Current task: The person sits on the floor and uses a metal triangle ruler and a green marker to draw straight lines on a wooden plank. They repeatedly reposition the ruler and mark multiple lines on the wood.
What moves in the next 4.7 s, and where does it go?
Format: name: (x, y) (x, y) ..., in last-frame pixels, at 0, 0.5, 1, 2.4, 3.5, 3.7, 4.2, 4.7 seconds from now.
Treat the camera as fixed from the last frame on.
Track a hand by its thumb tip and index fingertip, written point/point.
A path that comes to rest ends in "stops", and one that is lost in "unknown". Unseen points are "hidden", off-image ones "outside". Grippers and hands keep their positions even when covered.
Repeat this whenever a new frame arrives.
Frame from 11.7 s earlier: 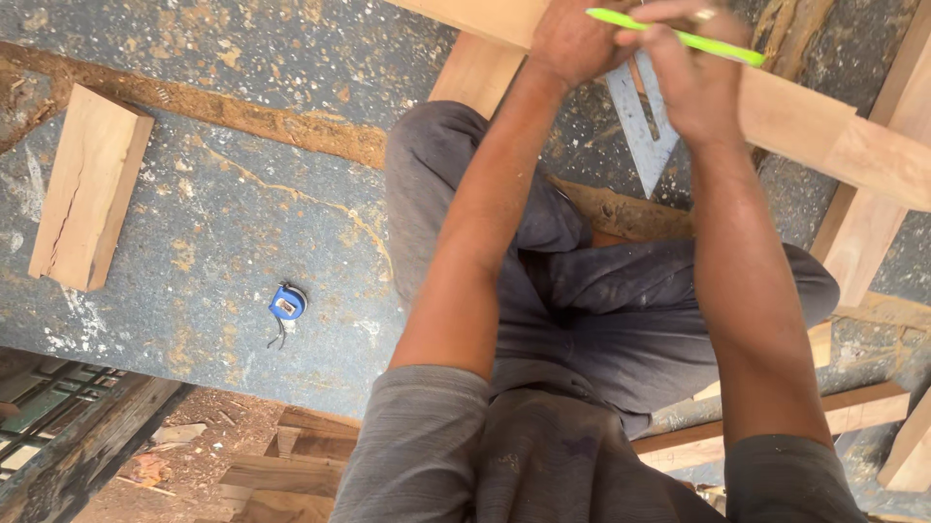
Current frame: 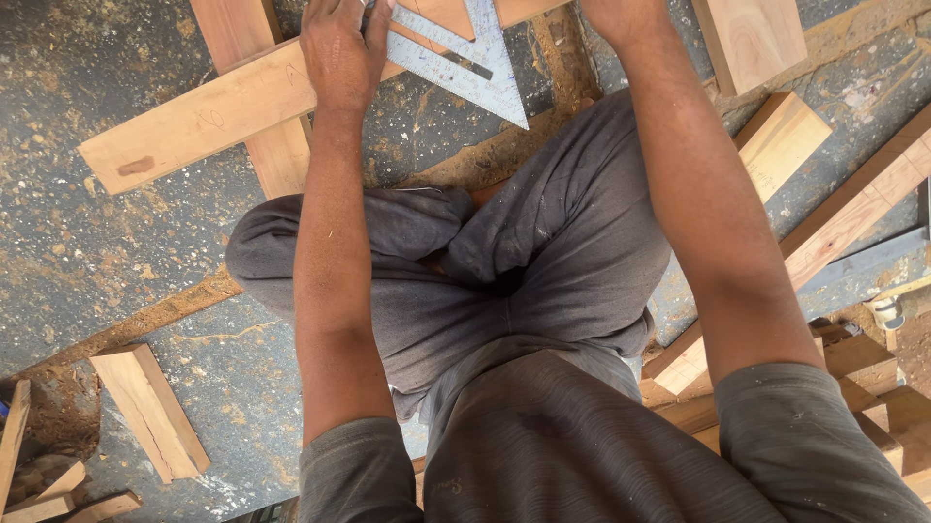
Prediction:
metal triangle ruler: (463, 55) (379, 75) (378, 63) (404, 80) (433, 96) stops
long pale wooden plank: (400, 51) (446, 32) (444, 34) (453, 42) (456, 39) (458, 41) (461, 41) (467, 42)
left hand: (382, 2)/outside (302, 33)/(291, 30) (296, 22)/(284, 23) (324, 43)/(315, 41) (386, 52)/(352, 62) stops

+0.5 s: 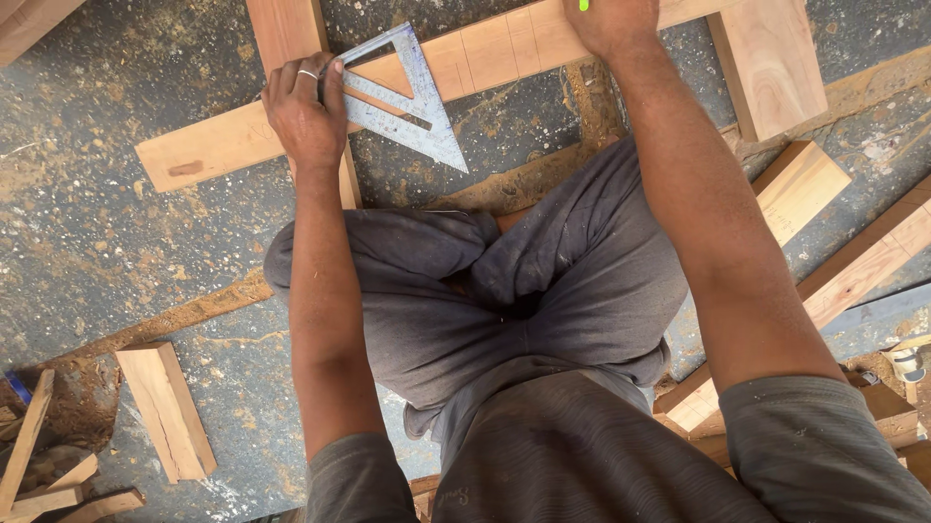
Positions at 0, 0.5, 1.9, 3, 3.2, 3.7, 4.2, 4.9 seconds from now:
metal triangle ruler: (403, 99) (402, 89) (425, 104) (451, 119) stops
green marker: hidden (563, 24) (561, 24) (621, 25) (619, 29) (621, 32) (689, 26) (704, 34)
long pale wooden plank: (465, 62) (464, 64) (472, 71) (474, 69) (476, 71) (478, 71) (484, 71) (462, 78)
left hand: (336, 60)/(326, 57) (332, 51)/(321, 52) (355, 70)/(347, 67) (410, 79)/(379, 86) (410, 78)/(379, 85) (410, 78)/(377, 85) (410, 82)/(382, 87) (408, 84)/(388, 80)

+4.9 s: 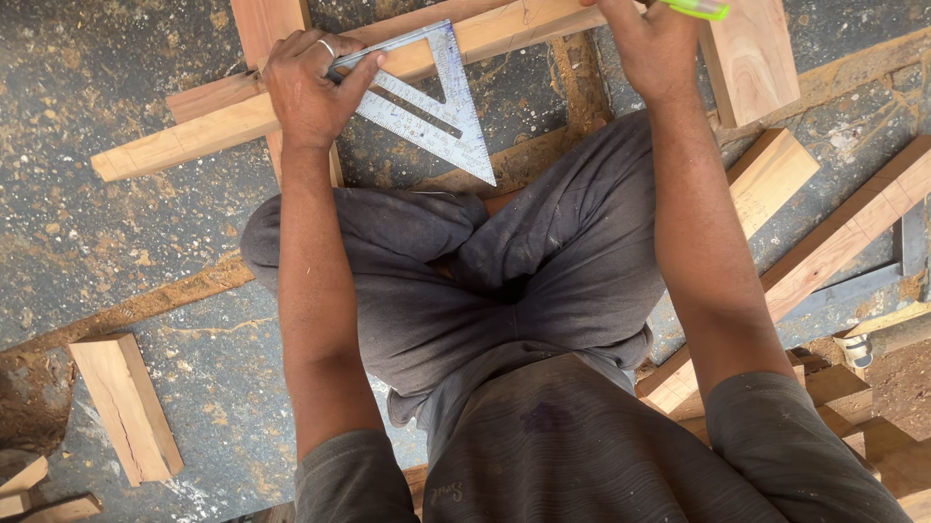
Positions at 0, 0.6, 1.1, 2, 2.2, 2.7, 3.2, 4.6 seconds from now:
metal triangle ruler: (428, 102) (433, 100) (438, 96) (439, 98) (438, 96) (436, 100) (465, 75) (469, 71)
green marker: (687, 6) (561, 29) (572, 32) (538, 46) (526, 71) (588, 30) outside (564, 32)
long pale wooden plank: (436, 51) (433, 46) (432, 46) (423, 49) (421, 47) (435, 46) (455, 31) (459, 25)
left hand: (379, 57)/(357, 52) (381, 51)/(365, 42) (374, 45)/(365, 35) (377, 48)/(366, 36) (375, 47)/(364, 37) (381, 50)/(367, 43) (405, 25)/(391, 21) (408, 22)/(391, 17)
right hand: outside/(582, 1) (529, 20)/(512, 31) (519, 27)/(507, 35) (501, 33)/(509, 46) (515, 54)/(498, 53) (562, 17)/(545, 24) outside (555, 8)/(531, 8)

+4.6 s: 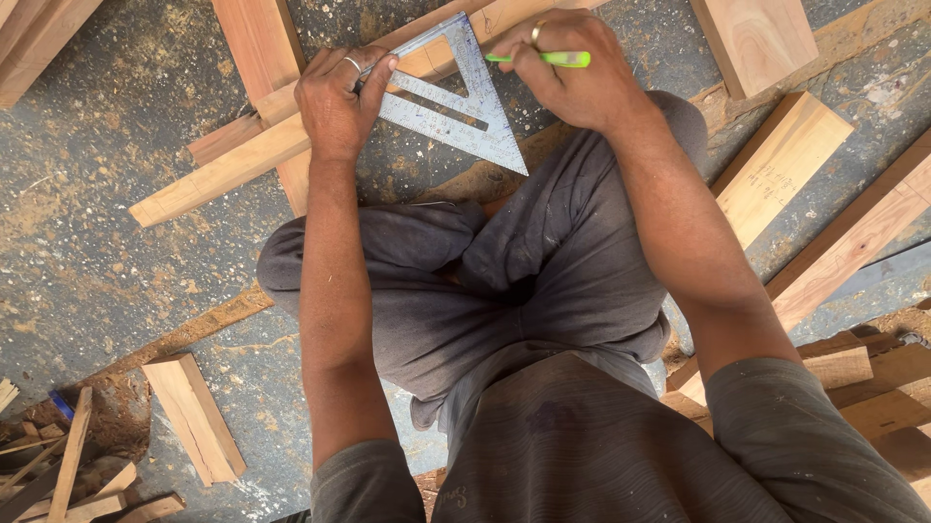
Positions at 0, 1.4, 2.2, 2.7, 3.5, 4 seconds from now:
metal triangle ruler: (457, 97) (303, 83) (373, 113) (394, 83) (383, 47) (394, 42)
green marker: (541, 58) (421, 66) (462, 20) (445, 6) (431, 24) (415, 27)
long pale wooden plank: (444, 55) (419, 88) (445, 58) (433, 56) (420, 36) (407, 40)
left hand: (395, 57)/(379, 53) (279, 126)/(280, 108) (377, 187)/(369, 153) (422, 124)/(447, 129) (393, 77)/(441, 70) (399, 76)/(443, 61)
right hand: (530, 37)/(507, 38) (405, 119)/(410, 64) (462, 93)/(449, 14) (428, 48)/(433, 12) (408, 40)/(403, 33) (397, 38)/(383, 33)

